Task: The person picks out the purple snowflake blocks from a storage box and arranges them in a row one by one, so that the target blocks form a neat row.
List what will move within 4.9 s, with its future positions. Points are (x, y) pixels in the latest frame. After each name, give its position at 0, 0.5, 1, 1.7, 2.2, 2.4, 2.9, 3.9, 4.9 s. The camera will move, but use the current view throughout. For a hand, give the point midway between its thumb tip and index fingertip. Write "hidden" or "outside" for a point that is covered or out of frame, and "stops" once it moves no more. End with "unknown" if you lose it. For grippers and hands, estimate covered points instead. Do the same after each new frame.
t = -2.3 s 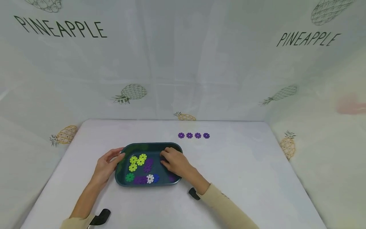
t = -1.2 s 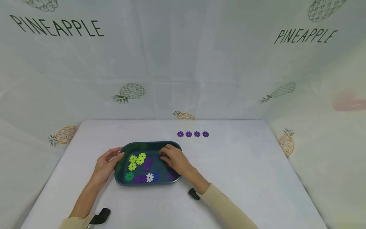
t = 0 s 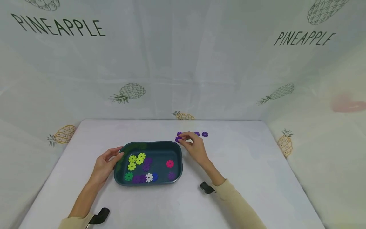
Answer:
purple snowflake block: (178, 139) (193, 134) (205, 132) (213, 135) (213, 135) (213, 135) (213, 135) hidden (213, 135)
right hand: (180, 140) (195, 135) (207, 133) (217, 135) (216, 135) (216, 135) (217, 135) (201, 138) (173, 154)

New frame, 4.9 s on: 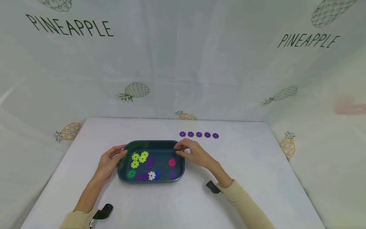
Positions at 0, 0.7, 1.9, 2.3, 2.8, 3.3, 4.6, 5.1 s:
purple snowflake block: (173, 174) hidden hidden (172, 158) (183, 145) (195, 139) (221, 133) (224, 136)
right hand: (176, 153) (167, 172) (167, 170) (171, 162) (184, 148) (196, 141) (224, 134) (228, 136)

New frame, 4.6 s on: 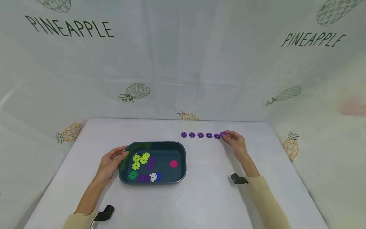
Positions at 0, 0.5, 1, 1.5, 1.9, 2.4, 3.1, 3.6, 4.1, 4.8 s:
right hand: (226, 135) (230, 136) (230, 135) (225, 136) (216, 136) (204, 136) (180, 140) (164, 147) (153, 154) (148, 165)

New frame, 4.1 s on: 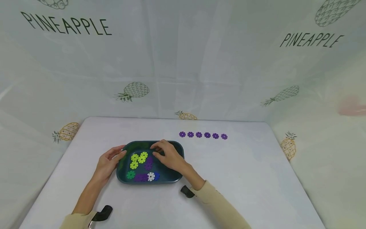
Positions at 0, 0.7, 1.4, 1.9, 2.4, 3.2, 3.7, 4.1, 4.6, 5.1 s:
purple snowflake block: (149, 165) (149, 165) (148, 168) (147, 166) (150, 158) (175, 139) (201, 130) (216, 129) (228, 132) (233, 135)
right hand: (152, 153) (146, 165) (145, 171) (145, 169) (148, 159) (175, 140) (202, 131) (219, 130) (232, 133) (236, 135)

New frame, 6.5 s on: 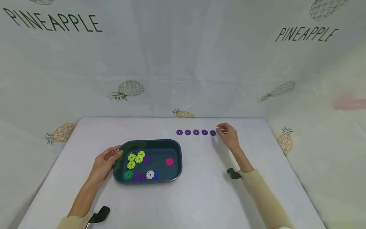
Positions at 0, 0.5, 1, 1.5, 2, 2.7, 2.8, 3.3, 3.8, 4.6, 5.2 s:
purple snowflake block: (141, 177) (141, 177) (141, 177) (141, 177) (141, 177) (141, 177) (141, 177) (141, 176) (143, 162) (162, 148) (179, 140)
right hand: (220, 129) (204, 130) (185, 134) (166, 143) (148, 155) (138, 173) (137, 176) (138, 181) (140, 168) (160, 152) (180, 141)

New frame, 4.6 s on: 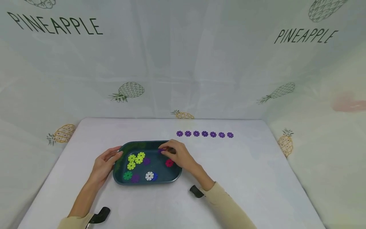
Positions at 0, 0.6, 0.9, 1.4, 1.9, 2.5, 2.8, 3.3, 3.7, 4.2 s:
purple snowflake block: (162, 149) (178, 141) (187, 138) (203, 134) (220, 132) (233, 133) (238, 135) (238, 136) (238, 135) hidden
right hand: (160, 153) (179, 142) (188, 139) (206, 135) (223, 133) (237, 134) (242, 134) (242, 135) (242, 136) (227, 135)

